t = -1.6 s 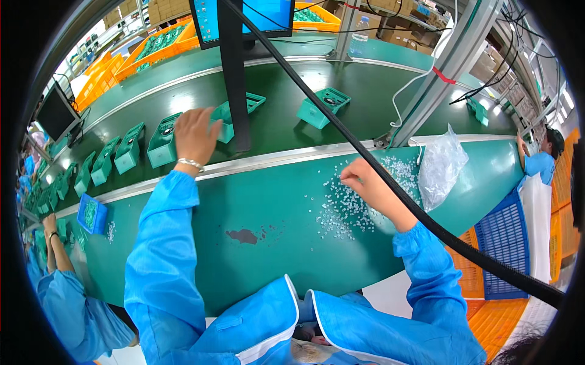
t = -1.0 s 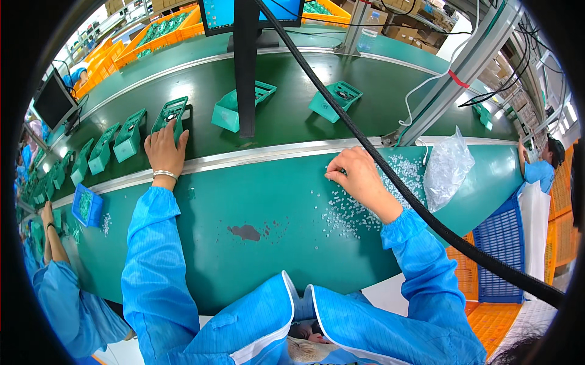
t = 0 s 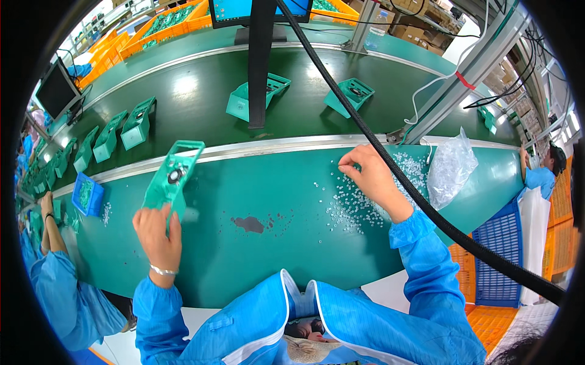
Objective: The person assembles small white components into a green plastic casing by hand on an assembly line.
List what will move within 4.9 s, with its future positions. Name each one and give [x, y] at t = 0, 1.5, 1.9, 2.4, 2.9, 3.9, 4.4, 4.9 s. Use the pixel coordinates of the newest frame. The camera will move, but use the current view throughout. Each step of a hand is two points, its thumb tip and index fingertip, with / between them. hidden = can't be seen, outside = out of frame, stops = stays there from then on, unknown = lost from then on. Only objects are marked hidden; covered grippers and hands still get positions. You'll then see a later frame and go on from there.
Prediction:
green plastic casing: [174, 180] [231, 257] [228, 251] [239, 246] [237, 246] [223, 251] [218, 255] [217, 258]
left hand: [171, 214]/[168, 207] [251, 290]/[253, 282] [243, 291]/[246, 283] [242, 288]/[244, 281] [241, 288]/[243, 281] [237, 285]/[239, 278] stops
right hand: [341, 170]/[343, 167] [249, 227]/[249, 225] [244, 245]/[242, 235] [317, 182]/[320, 176] [320, 177]/[322, 174] [270, 242]/[264, 239] [263, 265]/[255, 262] [262, 260]/[258, 257]

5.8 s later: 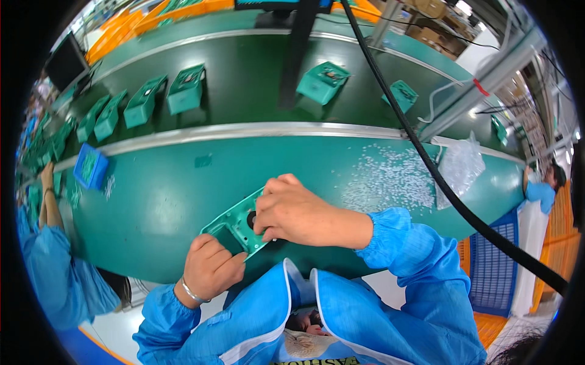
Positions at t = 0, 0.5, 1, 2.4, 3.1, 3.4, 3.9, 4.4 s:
green plastic casing: [238, 226] [265, 80] [271, 74] stops
green plastic casing: [186, 89] [186, 89] [186, 89] [232, 223] [234, 239] [235, 240] [232, 234] [243, 230]
left hand: [236, 264]/[242, 256] [260, 99]/[258, 95] [258, 78]/[251, 63] [239, 260]/[234, 262] [255, 270]/[246, 273] [257, 271]/[247, 275] [247, 273]/[239, 271] [246, 270]/[238, 270]
right hand: [270, 240]/[266, 233] [338, 171]/[339, 166] [343, 174]/[343, 174] [344, 171]/[343, 171] [256, 205]/[255, 202] [253, 207]/[251, 204] [250, 228]/[241, 210] [343, 177]/[344, 172]

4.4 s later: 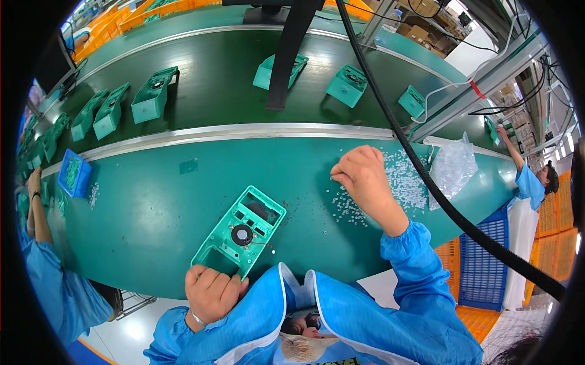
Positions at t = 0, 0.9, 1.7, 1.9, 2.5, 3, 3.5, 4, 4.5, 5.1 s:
green plastic casing: [238, 236] [228, 240] [227, 243] [227, 243] [201, 167] [247, 68] [244, 83] stops
green plastic casing: [155, 95] [155, 95] [155, 95] [155, 95] [155, 95] [155, 95] [186, 81] [167, 101] [219, 216] [246, 249]
left hand: [243, 278]/[235, 277] [246, 276]/[237, 279] [247, 281]/[237, 280] [247, 280]/[237, 280] [214, 200]/[203, 208] [236, 86]/[233, 80] [188, 98]/[179, 89] [167, 124]/[160, 123] [227, 270]/[224, 270] [253, 294]/[255, 288]
right hand: [336, 179]/[337, 174] [340, 174]/[340, 172] [267, 250]/[260, 250] [264, 252]/[258, 248] [330, 205]/[331, 197] [367, 182]/[369, 180] [342, 175]/[345, 173] [347, 178]/[348, 176] [336, 184]/[339, 181] [251, 215]/[251, 213]

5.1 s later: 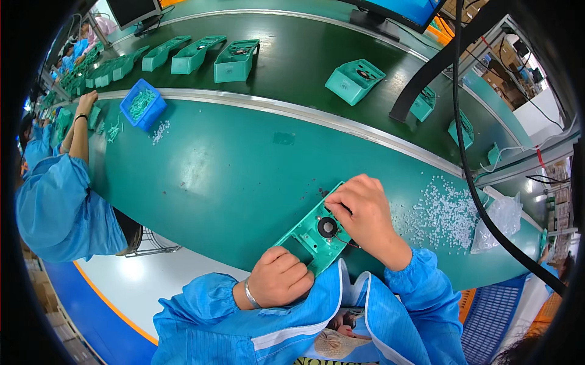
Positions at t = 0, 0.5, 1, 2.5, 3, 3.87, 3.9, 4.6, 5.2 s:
green plastic casing: [316, 235] [309, 228] [317, 228] [315, 223] [311, 224] [310, 140] [317, 126] [361, 78] [361, 78]
green plastic casing: [237, 60] [237, 60] [237, 60] [237, 60] [237, 60] [237, 60] [237, 60] [237, 60] [280, 59]
left hand: [302, 279]/[308, 274] [295, 281]/[301, 277] [293, 278]/[297, 272] [294, 267]/[293, 264] [294, 267]/[294, 265] [282, 186]/[281, 183] [285, 165]/[283, 162] [324, 74]/[323, 59] [288, 74]/[277, 66]
right hand: [331, 205]/[332, 203] [320, 227]/[320, 210] [421, 189]/[424, 187] [360, 224]/[361, 220] [341, 242]/[338, 237] [430, 200]/[433, 194] [440, 194]/[443, 190] [425, 185]/[428, 183] [427, 191]/[428, 188]

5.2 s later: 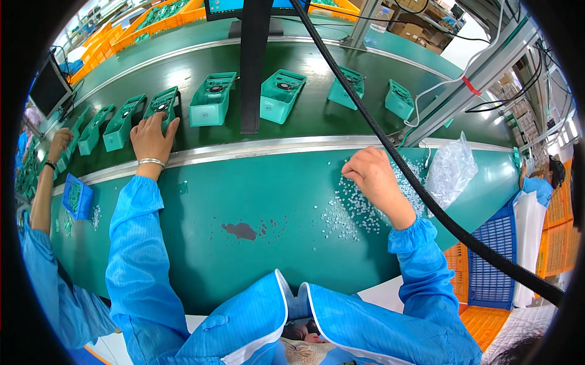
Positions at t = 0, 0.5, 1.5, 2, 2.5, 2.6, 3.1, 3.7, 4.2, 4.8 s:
green plastic casing: [161, 109] [141, 138] [229, 264] [229, 265] [227, 254] [228, 254] [228, 255] [223, 256] [215, 258] [213, 259]
left hand: [173, 119]/[163, 115] [153, 163]/[144, 166] [247, 309]/[244, 306] [245, 310]/[243, 306] [236, 303]/[234, 302] [238, 303]/[233, 303] [239, 303]/[230, 304] [234, 301]/[225, 301] [230, 297]/[219, 301] [230, 297]/[220, 300]
right hand: [348, 175]/[347, 171] [348, 172]/[347, 168] [229, 231]/[226, 229] [230, 245]/[228, 239] [268, 217]/[258, 201] [314, 173]/[314, 167] [334, 162]/[336, 158] [335, 163]/[336, 158] [267, 231]/[264, 229] [251, 263]/[245, 262]

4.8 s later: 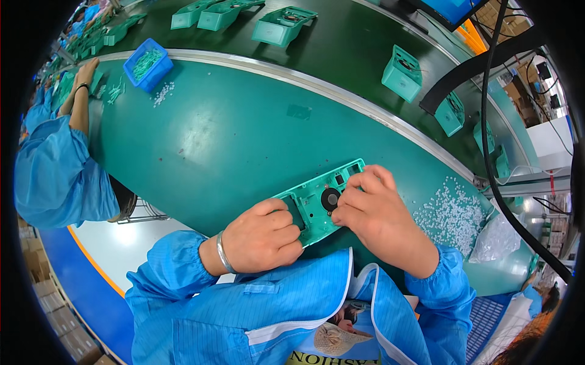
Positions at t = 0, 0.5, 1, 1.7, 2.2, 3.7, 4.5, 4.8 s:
green plastic casing: [317, 203] [317, 204] [349, 104] [388, 59] stops
green plastic casing: [284, 26] [284, 26] [284, 26] [284, 26] [318, 25] [312, 206] [302, 216] [303, 210]
left hand: [293, 247]/[284, 246] [293, 246]/[284, 246] [303, 149]/[291, 146] [324, 35]/[322, 20] [303, 39]/[292, 33] [297, 257]/[290, 254] [294, 263]/[291, 259] [291, 259]/[288, 255]
right hand: [343, 224]/[341, 221] [334, 222]/[336, 216] [392, 237]/[396, 225] [443, 185]/[444, 185] [441, 183]/[443, 184] [388, 195]/[390, 192] [322, 198]/[323, 193] [317, 207]/[321, 191]

